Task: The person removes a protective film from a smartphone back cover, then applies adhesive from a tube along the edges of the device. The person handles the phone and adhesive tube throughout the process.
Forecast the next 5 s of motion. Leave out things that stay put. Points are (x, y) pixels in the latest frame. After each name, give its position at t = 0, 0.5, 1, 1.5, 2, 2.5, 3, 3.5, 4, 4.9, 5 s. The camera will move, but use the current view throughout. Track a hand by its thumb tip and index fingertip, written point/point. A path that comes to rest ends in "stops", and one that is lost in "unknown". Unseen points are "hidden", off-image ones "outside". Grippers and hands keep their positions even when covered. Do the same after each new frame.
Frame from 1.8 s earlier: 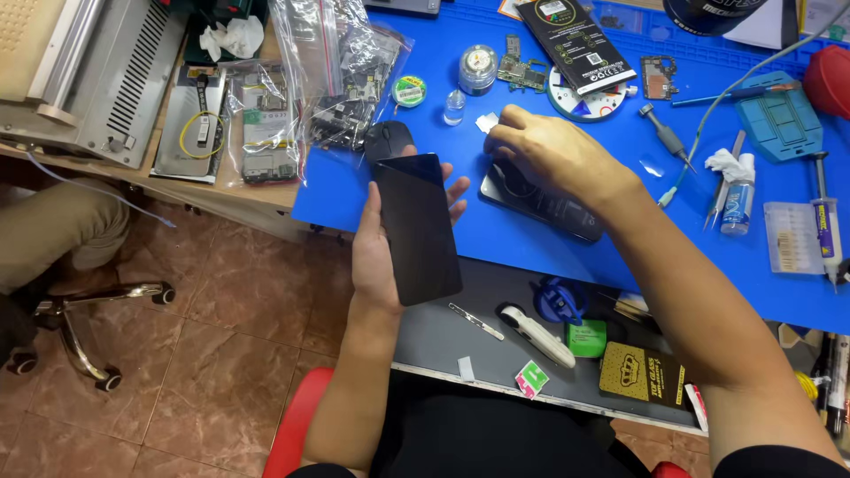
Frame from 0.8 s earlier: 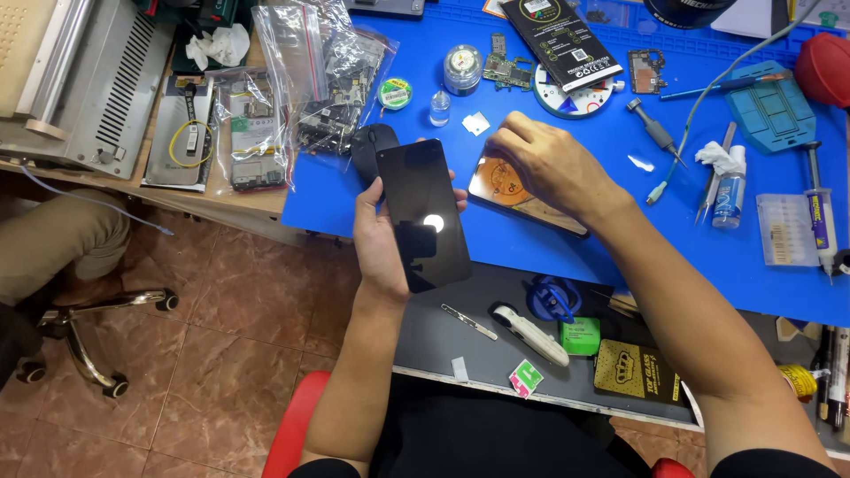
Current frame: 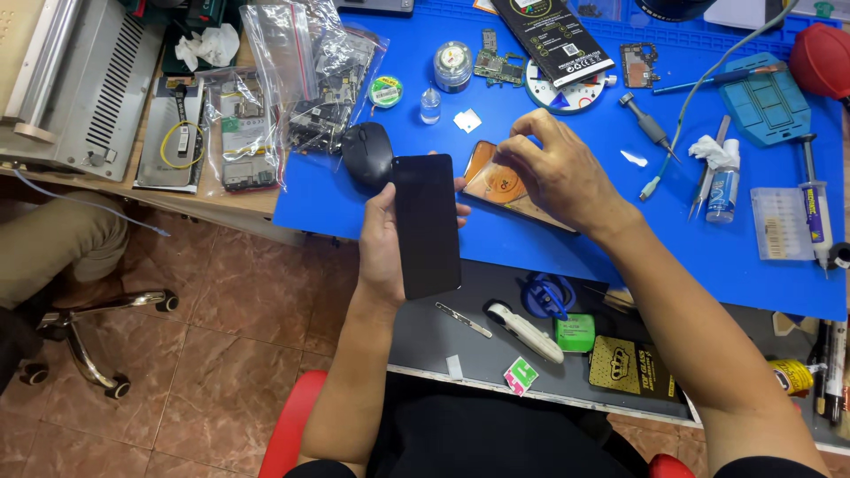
black phone display panel with gold back: (426, 226) (427, 231) (428, 233) (433, 225) (435, 227) (436, 226) (436, 227) (437, 227) (480, 198) (538, 212) (538, 212)
clear printed protective film: (509, 190) (498, 183) (498, 178) (505, 179) (529, 186) (559, 196) (609, 210) (680, 214) (740, 292) (542, 233) (542, 232)
left hand: (393, 187)/(449, 180) (399, 192)/(454, 187) (403, 193)/(458, 192) (407, 183)/(464, 185) (411, 186)/(464, 188) (414, 186)/(464, 184) (415, 188)/(460, 179) (414, 187)/(460, 178) (451, 161)/(517, 161) (518, 161)/(593, 174) (519, 161)/(593, 175)
right hand: (506, 164)/(504, 162) (503, 168)/(504, 164) (520, 175)/(522, 171) (527, 181)/(527, 177) (553, 187)/(555, 183) (599, 197)/(604, 191) (682, 213)/(677, 207) (780, 199)/(781, 196) (819, 318)/(805, 301) (607, 157)/(597, 156) (606, 158)/(597, 159)

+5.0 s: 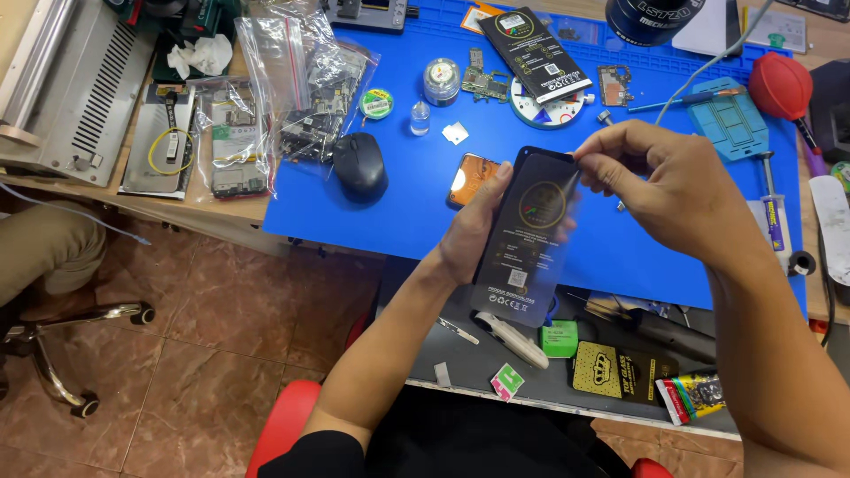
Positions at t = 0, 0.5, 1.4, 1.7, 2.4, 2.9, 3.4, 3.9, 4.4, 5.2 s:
black phone display panel with gold back: (525, 219) (525, 221) (525, 220) (522, 220) (510, 212) (492, 184) (498, 204) (506, 219) stops
clear printed protective film: (529, 239) (530, 237) (528, 231) (526, 227) (510, 212) (492, 184) (498, 204) (506, 219) (506, 219) (564, 402)
left hand: (506, 170)/(576, 185) (510, 173)/(579, 193) (512, 175)/(578, 192) (512, 175)/(576, 189) (485, 162)/(554, 175) (461, 136)/(529, 140) (469, 158)/(537, 156) (480, 175)/(551, 172) (485, 176)/(545, 191) (484, 169)/(549, 163)
right hand: (587, 169)/(579, 170) (588, 167)/(581, 166) (585, 164)/(579, 170) (583, 164)/(577, 166) (600, 148)/(612, 111) (477, 364)/(454, 270) (575, 240)/(578, 216) (584, 185)/(588, 163) (550, 168)/(556, 163) (620, 332)/(589, 334)

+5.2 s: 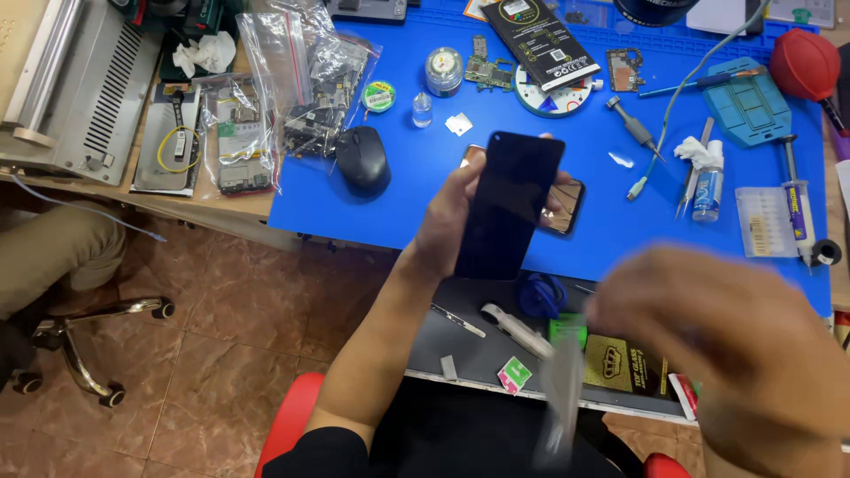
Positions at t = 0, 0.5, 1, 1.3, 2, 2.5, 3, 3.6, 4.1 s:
black phone display panel with gold back: (509, 206) (514, 218) (515, 219) (513, 219) (511, 218) (506, 207) (488, 174) (489, 180) (492, 184)
clear printed protective film: (563, 396) (525, 244) (521, 234) (520, 232) (516, 226) (508, 207) (488, 174) (493, 185) (498, 189)
left hand: (484, 160)/(552, 152) (497, 170)/(560, 165) (502, 171)/(561, 192) (502, 172)/(555, 191) (501, 171)/(565, 186) (480, 154)/(553, 165) (444, 128)/(524, 123) (445, 135)/(528, 129) (450, 139)/(532, 140)
right hand: (621, 325)/(590, 326) (576, 177)/(571, 174) (571, 170)/(566, 167) (569, 171)/(564, 167) (567, 175)/(565, 168) (585, 151)/(589, 138) (520, 256)/(530, 253) (525, 268)/(529, 280) (534, 274)/(541, 284)

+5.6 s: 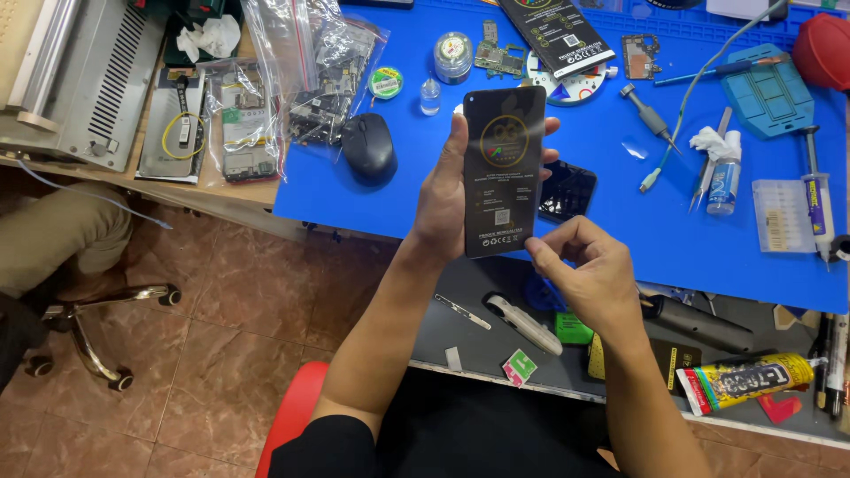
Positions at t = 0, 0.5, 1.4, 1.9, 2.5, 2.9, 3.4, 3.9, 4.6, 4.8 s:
black phone display panel with gold back: (502, 173) (501, 172) (493, 162) stops
clear printed protective film: (503, 173) (501, 172) (493, 162) stops
left hand: (458, 125)/(537, 116) (449, 125)/(537, 115) (438, 124)/(521, 104) (432, 128)/(509, 99) (429, 125)/(518, 105) (433, 127)/(517, 102) (430, 124)/(520, 102) (435, 122)/(521, 102) stops
right hand: (531, 250)/(543, 263) (537, 255)/(539, 231) (544, 228)/(547, 200) (531, 234)/(533, 208) (544, 241)/(562, 197) (548, 248)/(561, 201) (544, 244)/(562, 196) (539, 241)/(568, 193) stops

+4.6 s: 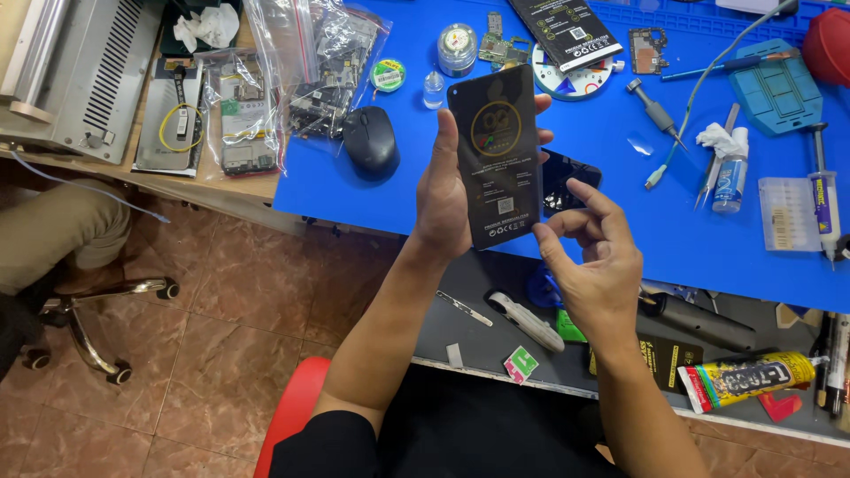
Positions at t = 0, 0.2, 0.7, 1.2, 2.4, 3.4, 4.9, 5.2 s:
black phone display panel with gold back: (495, 157) (496, 156) (496, 157) (496, 158) (546, 177) (557, 189) (514, 153) (574, 137)
clear printed protective film: (497, 158) (497, 158) (498, 159) (496, 158) (547, 190) (557, 189) (514, 153) (568, 136)
left hand: (444, 119)/(529, 96) (444, 119)/(529, 96) (444, 121)/(529, 97) (442, 122)/(529, 101) (540, 210)/(568, 162) (542, 204)/(567, 167) (487, 146)/(514, 116) (543, 127)/(576, 71)
right hand: (541, 236)/(573, 189) (540, 236)/(573, 189) (540, 236)/(571, 187) (534, 235)/(547, 204) (606, 158)/(613, 160) (568, 173)/(692, 73) (529, 241)/(530, 201) (561, 179)/(576, 144)

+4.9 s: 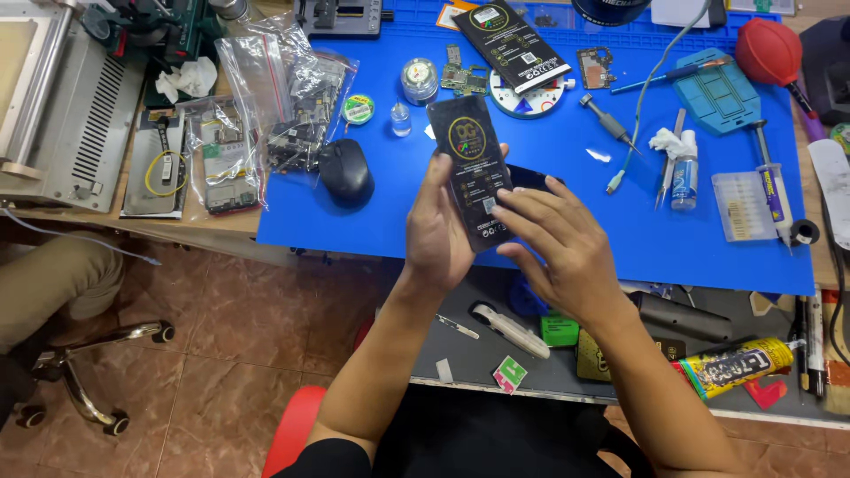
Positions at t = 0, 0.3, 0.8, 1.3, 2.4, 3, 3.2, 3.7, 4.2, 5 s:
black phone display panel with gold back: (475, 173) (523, 154) (621, 184) (619, 190) (700, 131) (573, 140) (541, 116) hidden hidden hidden
clear printed protective film: (475, 173) (518, 154) hidden hidden hidden hidden hidden hidden hidden hidden
black screen protector package: (511, 44) (511, 44) (513, 41) (500, 54) (513, 187) (510, 170) (484, 217) (509, 200) (754, 22) (634, 8)
left hand: (449, 168)/(473, 139) (488, 149)/(518, 96) (532, 61)/(480, 36) (502, 83)/(510, 59) (532, 216)/(504, 154) (537, 211)/(494, 117) (518, 216)/(548, 179) (477, 158)/(532, 124) (448, 178)/(457, 154) (395, 193)/(398, 172)
right hand: (495, 253)/(491, 216) (519, 193)/(530, 160) (616, 204)/(641, 171) (616, 192)/(627, 167) (679, 140)/(735, 112) (589, 179)/(589, 132) (633, 160)/(618, 83) (533, 236)/(530, 187) (762, 44)/(772, 27) (576, 190)/(571, 167)

